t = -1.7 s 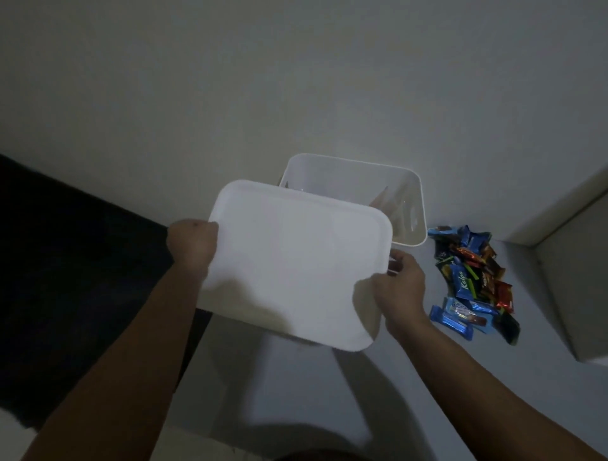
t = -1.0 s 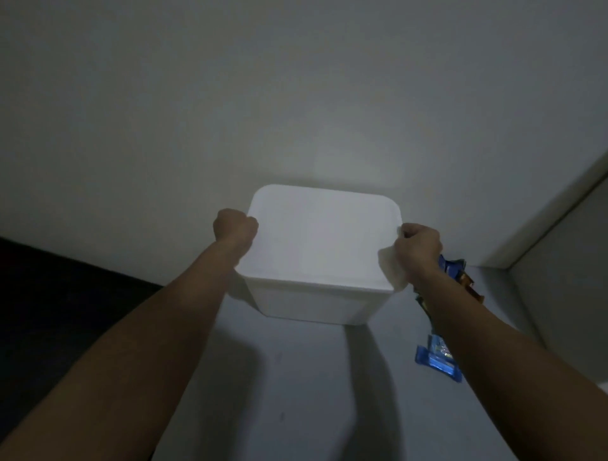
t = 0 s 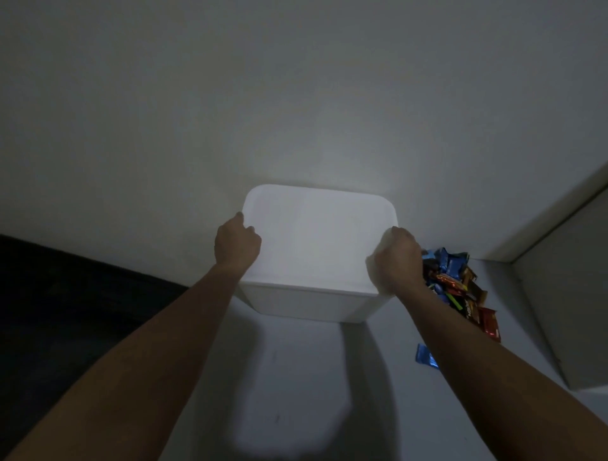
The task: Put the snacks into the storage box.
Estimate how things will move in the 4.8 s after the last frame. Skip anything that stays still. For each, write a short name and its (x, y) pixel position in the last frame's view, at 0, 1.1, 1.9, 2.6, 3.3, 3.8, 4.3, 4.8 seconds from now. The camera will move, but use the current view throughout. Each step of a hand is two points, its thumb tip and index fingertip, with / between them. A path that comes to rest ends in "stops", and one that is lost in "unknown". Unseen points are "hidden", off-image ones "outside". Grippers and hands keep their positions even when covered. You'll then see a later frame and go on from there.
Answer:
left hand: (248, 230)/(243, 226) (290, 208)/(275, 188) (306, 243)/(290, 216) (294, 250)/(275, 227) (288, 294)/(294, 227) (322, 309)/(317, 234) (431, 322)/(431, 258) (438, 289)/(424, 252)
right hand: (384, 253)/(384, 247) (355, 220)/(366, 202) (337, 247)/(353, 224) (342, 255)/(362, 228) (361, 302)/(361, 233) (373, 312)/(375, 247) (484, 330)/(477, 284) (489, 325)/(483, 298)

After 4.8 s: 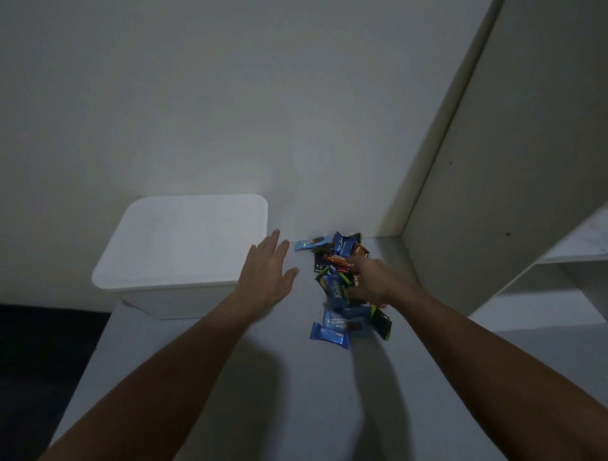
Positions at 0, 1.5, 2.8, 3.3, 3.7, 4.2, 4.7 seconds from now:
white plastic lid: (185, 240) (174, 221) (160, 415) (193, 405) (192, 398) (193, 389) (193, 389)
left hand: (297, 268)/(285, 237) (107, 265)/(103, 268) (82, 378)/(72, 408) (156, 386)/(122, 394) (196, 359)/(171, 354) (316, 340)/(306, 306) (346, 347)/(344, 292)
right hand: (345, 292)/(344, 270) (219, 226)/(232, 222) (247, 395)/(252, 396) (272, 387)/(278, 378) unknown

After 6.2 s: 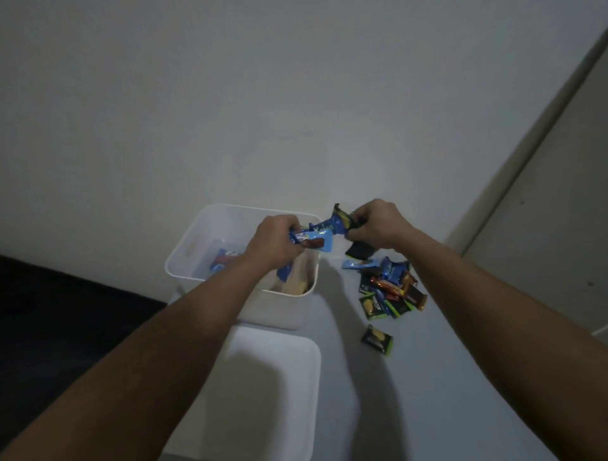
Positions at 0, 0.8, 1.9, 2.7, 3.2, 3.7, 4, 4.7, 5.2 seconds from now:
handful of mixed snack packets: (328, 233) (269, 264) (265, 278) (265, 278) (265, 278) (265, 278) (265, 278) (265, 278) hidden
bunch of light blue and black snack packets: (363, 270) (363, 270) (363, 270) (363, 283) (369, 299) (359, 306) (353, 297) (277, 230) (257, 270)
bunch of dark blue and black snack packets: (393, 276) (393, 276) (393, 276) (404, 292) (414, 301) (418, 304) (416, 297) (329, 220) (270, 270)
left hand: (302, 247)/(297, 240) (250, 251)/(251, 248) (386, 324)/(370, 281) (381, 320)/(380, 279) (370, 309)/(370, 284) (356, 323)/(359, 294) (357, 310)/(360, 299) (281, 237)/(280, 222) (248, 253)/(249, 242)
right hand: (346, 236)/(349, 231) (263, 229)/(277, 241) (404, 293)/(414, 281) (399, 308)/(397, 290) (416, 311)/(410, 296) (428, 312)/(413, 292) (419, 301)/(409, 284) (324, 223)/(320, 205) (278, 229)/(280, 220)

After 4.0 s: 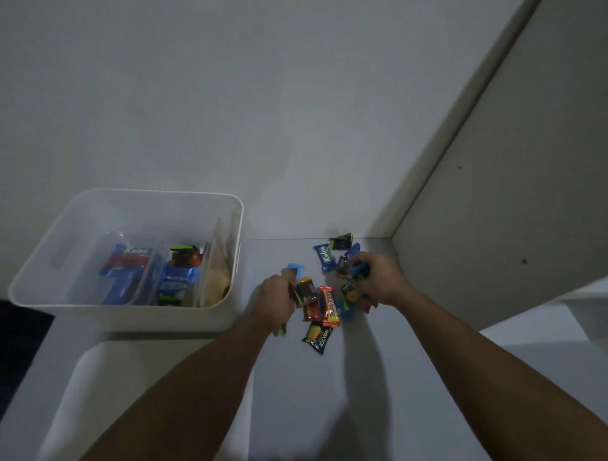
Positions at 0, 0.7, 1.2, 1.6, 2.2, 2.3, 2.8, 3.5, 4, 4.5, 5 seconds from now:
bunch of light blue and black snack packets: (291, 282) (178, 222) (167, 270) stops
bunch of dark blue and black snack packets: (355, 276) (248, 201) (187, 265) (187, 265) (187, 265) (187, 265) (187, 265) (187, 265) (187, 265) (187, 265) hidden
bunch of red and brown snack packets: (318, 309) (318, 309) (318, 309) (318, 309) (318, 309) (318, 309) (313, 302) (319, 296) (302, 293) (302, 273) (199, 236)
bunch of blue and brown snack packets: (331, 259) (331, 259) (331, 259) (331, 259) (331, 259) (331, 259) (341, 272) (335, 262) (351, 272) (340, 247) (254, 187)
black and green snack packet: (341, 242) (341, 242) (341, 242) (341, 242) (341, 242) (341, 242) (341, 242) (337, 241) (351, 258) (321, 295) (283, 341)
left hand: (293, 301)/(296, 288) (177, 237)/(171, 216) (140, 257)/(142, 241) (191, 244)/(186, 234) (324, 337)/(315, 303) (332, 352)/(312, 290) (332, 325)/(327, 289) (343, 334)/(336, 293) (307, 313)/(316, 298) (300, 288)/(314, 277) (210, 239)/(207, 215)
right hand: (357, 286)/(346, 267) (232, 214)/(226, 189) (175, 223)/(181, 209) (255, 228)/(263, 215) (357, 299)/(363, 274) (358, 304)/(361, 276) (340, 301)/(340, 294) (319, 280)/(323, 240) (341, 280)/(340, 269) (339, 252)/(342, 249) (232, 202)/(242, 188)

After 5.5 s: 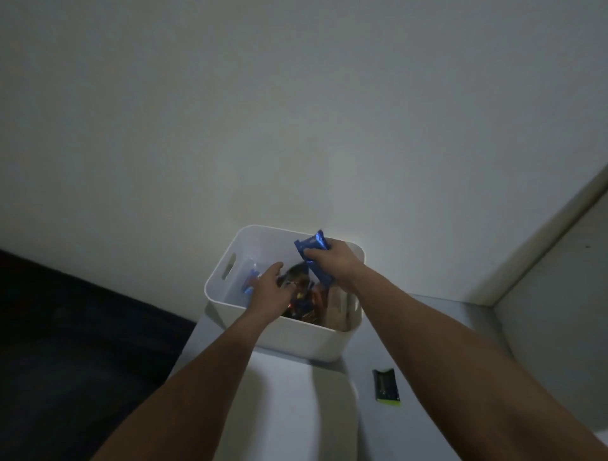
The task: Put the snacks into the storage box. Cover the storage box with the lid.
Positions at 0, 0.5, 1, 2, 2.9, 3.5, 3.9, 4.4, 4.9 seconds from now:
white plastic lid: (285, 413) (285, 413) (285, 413) (285, 413) (285, 413) (269, 437) (260, 424) (270, 324) (285, 276)
bunch of red and brown snack packets: (299, 297) (271, 293) (271, 293) (271, 293) (271, 293) (271, 293) (271, 293) hidden hidden
bunch of blue and brown snack packets: (315, 255) (329, 249) (306, 293) (306, 293) (306, 293) (306, 293) (306, 293) hidden hidden
black and green snack packet: (386, 386) (386, 386) (386, 386) (392, 305) (307, 311) (307, 311) (307, 311) hidden hidden
left hand: (291, 283)/(283, 263) (294, 290)/(293, 279) (296, 295)/(297, 286) (316, 295)/(308, 298) (232, 323)/(219, 298) (214, 402)/(204, 405) (177, 362)/(181, 379) (180, 276)/(186, 281) (219, 240)/(213, 241)
right hand: (303, 251)/(306, 251) (324, 249)/(326, 251) (358, 251)/(356, 248) (381, 310)/(393, 298) (338, 304)/(349, 290) (329, 436)/(354, 411) (355, 399)/(357, 398) (362, 307)/(360, 305) (364, 266)/(372, 257)

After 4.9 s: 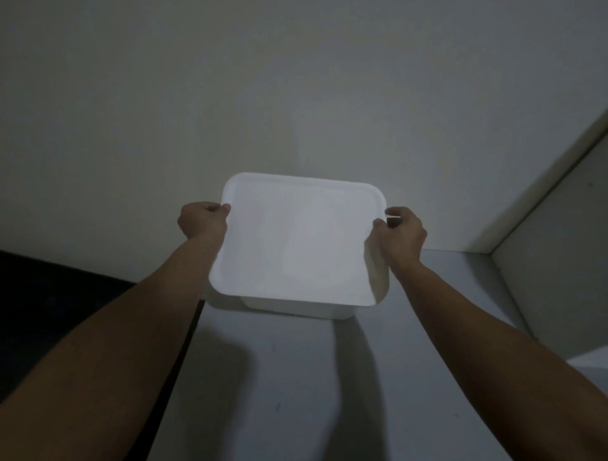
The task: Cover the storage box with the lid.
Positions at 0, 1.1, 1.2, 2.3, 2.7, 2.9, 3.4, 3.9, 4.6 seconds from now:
left hand: (227, 206)/(219, 208) (238, 213)/(230, 209) (238, 214)/(229, 209) (287, 239)/(273, 219) (284, 242)/(272, 220) (283, 245)/(274, 219) (271, 227)/(257, 206) (280, 215)/(258, 189) (284, 287)/(282, 220)
right hand: (382, 220)/(388, 212) (376, 227)/(371, 225) (378, 232)/(369, 233) (321, 249)/(337, 234) (310, 249)/(333, 223) (309, 285)/(331, 225) (326, 233)/(335, 215) (323, 213)/(347, 197) (330, 288)/(329, 226)

